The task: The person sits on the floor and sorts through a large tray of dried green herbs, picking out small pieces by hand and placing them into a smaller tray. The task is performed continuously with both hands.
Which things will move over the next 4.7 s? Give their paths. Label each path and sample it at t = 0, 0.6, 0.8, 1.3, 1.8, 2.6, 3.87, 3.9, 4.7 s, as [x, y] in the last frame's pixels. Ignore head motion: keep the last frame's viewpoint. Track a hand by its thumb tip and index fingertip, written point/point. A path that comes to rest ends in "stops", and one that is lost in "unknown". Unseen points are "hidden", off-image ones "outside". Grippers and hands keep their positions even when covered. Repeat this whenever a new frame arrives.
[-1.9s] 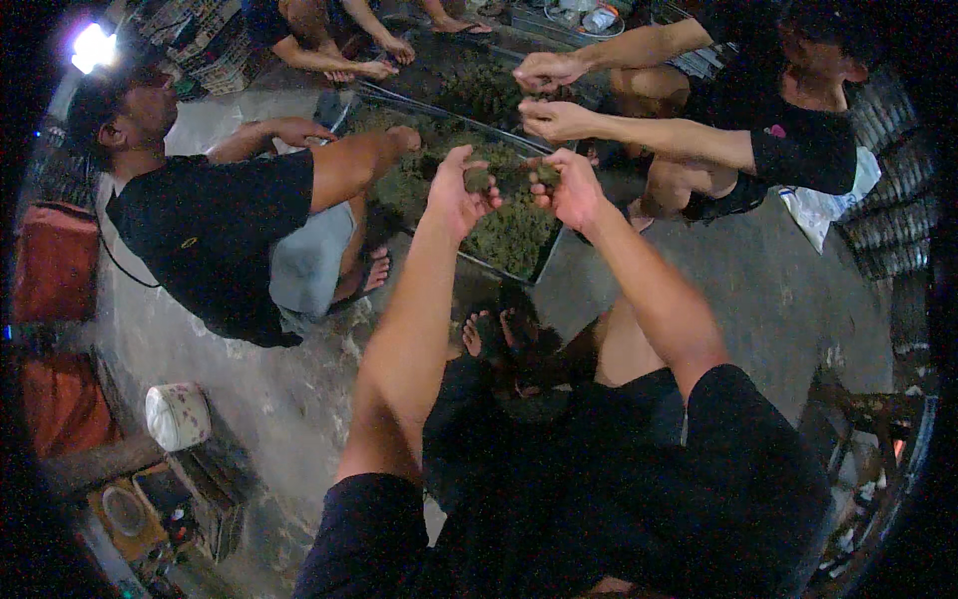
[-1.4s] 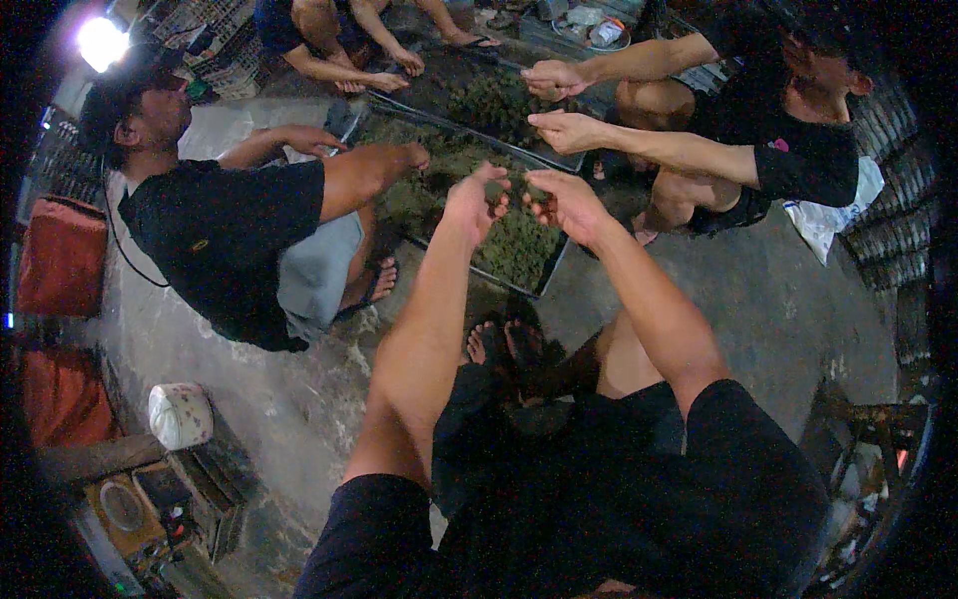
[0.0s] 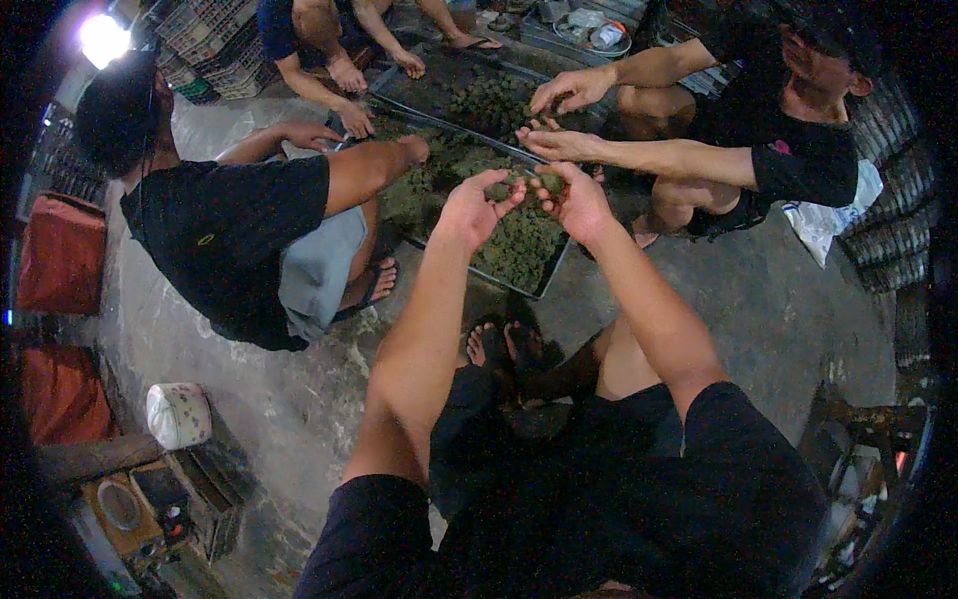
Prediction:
green herb clump: [498, 192] [491, 190] [488, 190] [481, 191] [475, 192] [476, 199] hidden hidden hidden
green herb clump: [551, 183] [550, 195] [550, 199] hidden hidden [551, 194] [519, 208] [518, 203] hidden
left hand: [502, 172]/[508, 172] [476, 157]/[480, 182] [474, 158]/[489, 173] [454, 154]/[473, 184] [456, 156]/[474, 178] [460, 153]/[480, 182] [510, 200]/[507, 199] [509, 197]/[505, 196] [499, 181]/[501, 182]
right hand: [551, 168]/[541, 169] [558, 154]/[562, 190] [553, 161]/[549, 185] [561, 165]/[561, 189] [562, 164]/[567, 193] [553, 163]/[549, 184] [504, 222]/[505, 193] [505, 217]/[506, 189] [547, 163]/[544, 195]

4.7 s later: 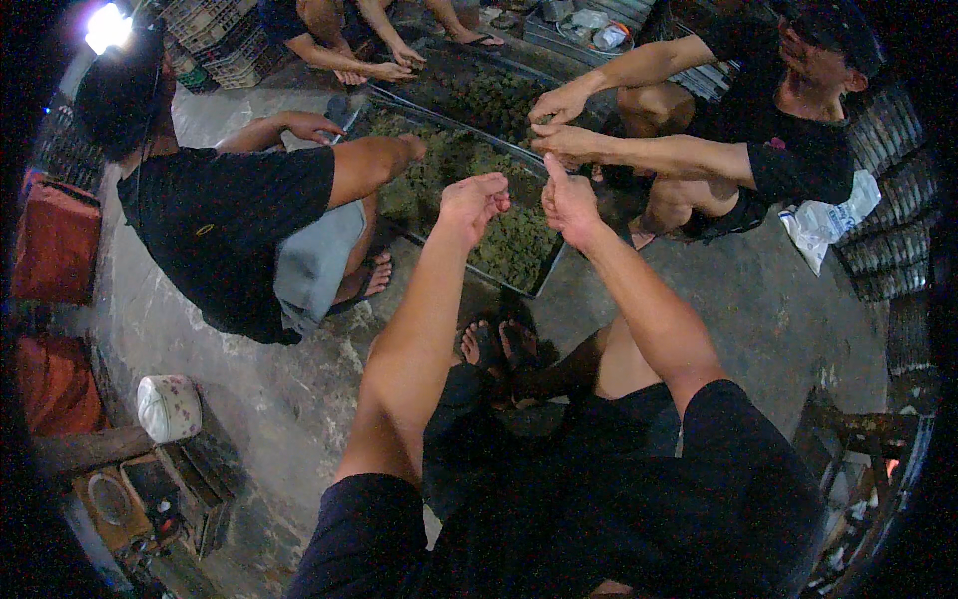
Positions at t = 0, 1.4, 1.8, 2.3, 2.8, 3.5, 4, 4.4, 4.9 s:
left hand: [500, 177]/[502, 179] [483, 166]/[492, 181] [477, 159]/[482, 187] [479, 167]/[492, 178] [466, 148]/[483, 184] [463, 149]/[472, 188] [470, 161]/[475, 202] [483, 171]/[486, 213] [491, 182]/[492, 224]
right hand: [550, 161]/[546, 192] [542, 177]/[534, 187] [548, 172]/[542, 191] [543, 163]/[536, 189] [547, 172]/[546, 195] [534, 227]/[528, 233] [537, 240]/[543, 208] [528, 262]/[526, 230] [524, 256]/[521, 253]

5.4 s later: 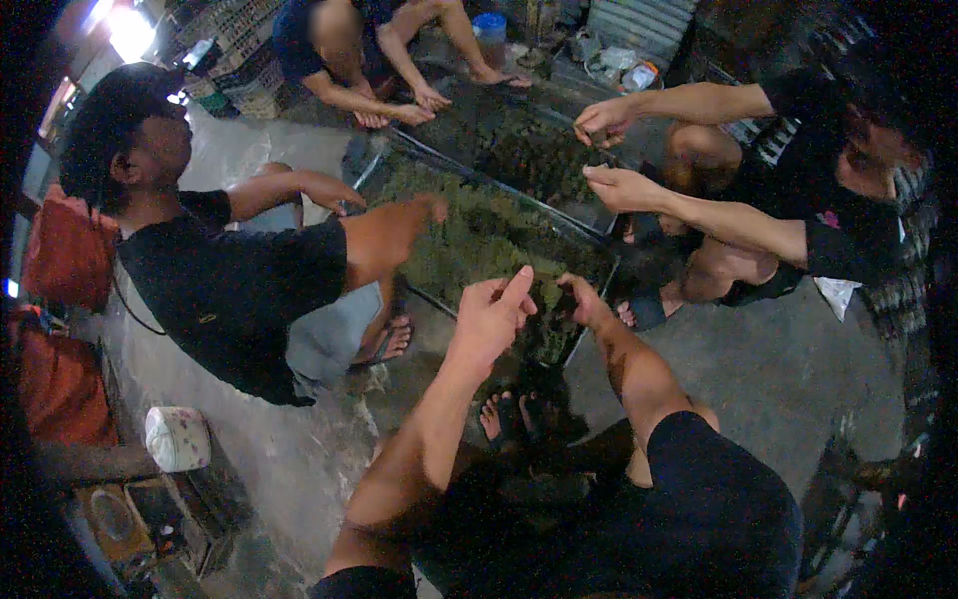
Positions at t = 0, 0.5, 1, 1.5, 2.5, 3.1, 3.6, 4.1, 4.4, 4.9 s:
green herb clump: hidden [560, 257] [567, 251] [576, 241] [578, 264] [570, 260] [577, 264] [572, 265] [577, 264] [580, 268]
left hand: [530, 269]/[528, 308] [519, 259]/[520, 293] [505, 253]/[510, 283] [495, 255]/[505, 284] [513, 247]/[521, 278] [514, 245]/[523, 271] [511, 240]/[521, 266] stops
right hand: [555, 280]/[551, 284] [563, 234]/[564, 234] [556, 210]/[558, 227] [581, 219]/[570, 222] [576, 231]/[570, 233] [572, 222]/[561, 233] [573, 252]/[560, 242] [565, 228]/[562, 246] [565, 222]/[565, 237] [573, 237]/[565, 235]

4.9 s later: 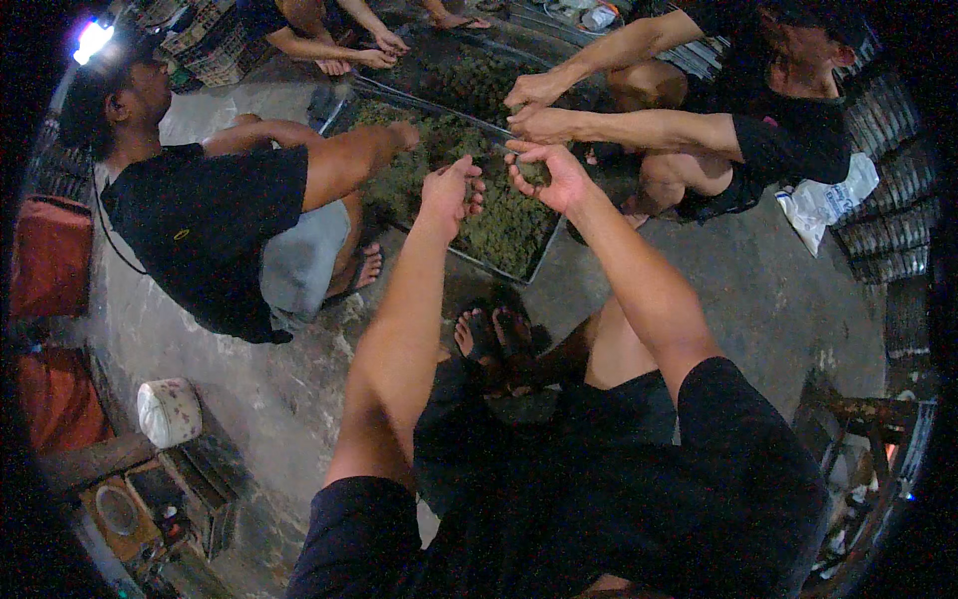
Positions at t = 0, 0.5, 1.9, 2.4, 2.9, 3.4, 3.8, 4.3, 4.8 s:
green herb clump: hidden hidden [482, 180] [463, 184] [469, 188] [479, 193] [481, 195] [477, 187] [473, 180]
green herb clump: [533, 172] [520, 165] [500, 165] [547, 167] [530, 166] [512, 166] [514, 169] hidden hidden
left hand: [467, 158]/[477, 172] [470, 165]/[478, 171] [481, 155]/[491, 151] [452, 143]/[463, 165] [467, 146]/[471, 168] [492, 153]/[496, 156] [496, 160]/[496, 158] [493, 162]/[492, 162] [478, 147]/[480, 151]
right hand: [524, 144]/[516, 144] [528, 131]/[516, 143] [500, 170]/[499, 152] [537, 140]/[523, 144] [528, 123]/[531, 155] [509, 178]/[499, 145] [508, 177]/[500, 152] [504, 173]/[501, 156] [545, 123]/[549, 153]

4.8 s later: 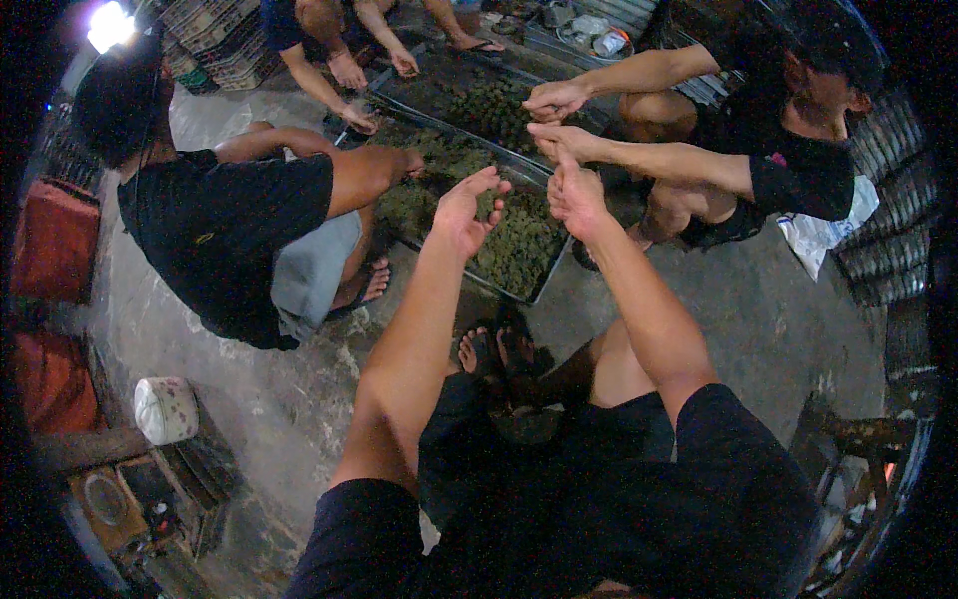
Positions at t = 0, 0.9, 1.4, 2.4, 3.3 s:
left hand: [493, 171]/[495, 174] [463, 159]/[479, 175] [477, 161]/[492, 191] [472, 160]/[486, 188] [466, 168]/[484, 187]
right hand: [558, 150]/[561, 179] [553, 160]/[551, 182] [499, 208]/[503, 187] [530, 169]/[523, 172] [534, 167]/[526, 173]

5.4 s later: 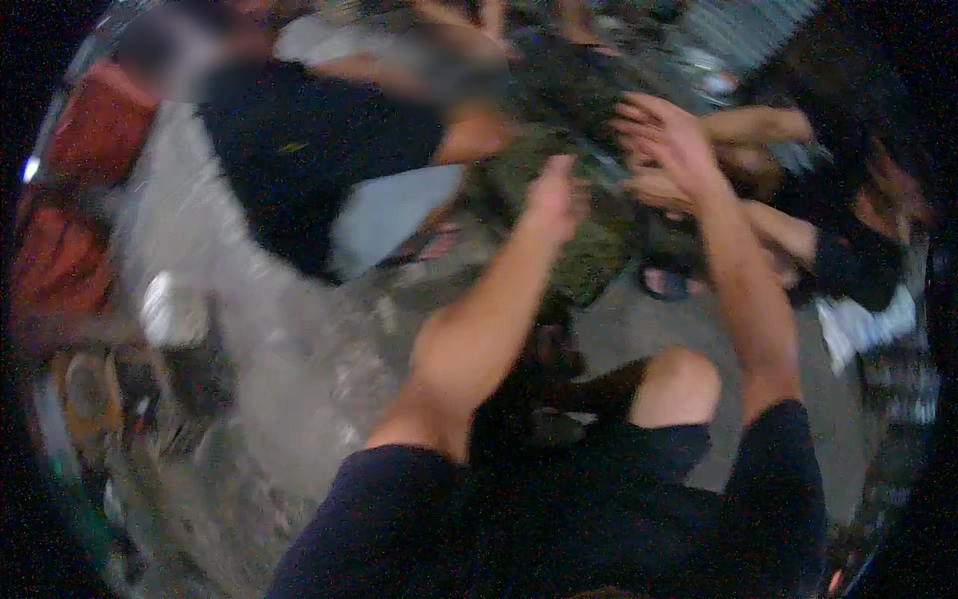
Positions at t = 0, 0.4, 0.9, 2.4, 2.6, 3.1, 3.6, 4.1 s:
green herb clump: hidden hidden hidden [589, 201] [592, 204] [600, 210] [609, 216] [609, 201]
green herb clump: hidden hidden hidden [660, 217] [652, 216] [630, 214] [642, 213] [658, 212]
left hand: [567, 154]/[575, 166] [601, 177]/[606, 178] [637, 194]/[636, 186] [596, 168]/[598, 191] [616, 171]/[616, 188] [631, 188]/[628, 193] [630, 198]/[628, 191] [622, 181]/[620, 182]
right hand: [647, 101]/[632, 97] [605, 209]/[616, 176] [634, 215]/[638, 186] [662, 193]/[650, 189] [681, 199]/[665, 207] [626, 222]/[635, 186] [635, 213]/[638, 190] [667, 198]/[659, 191]

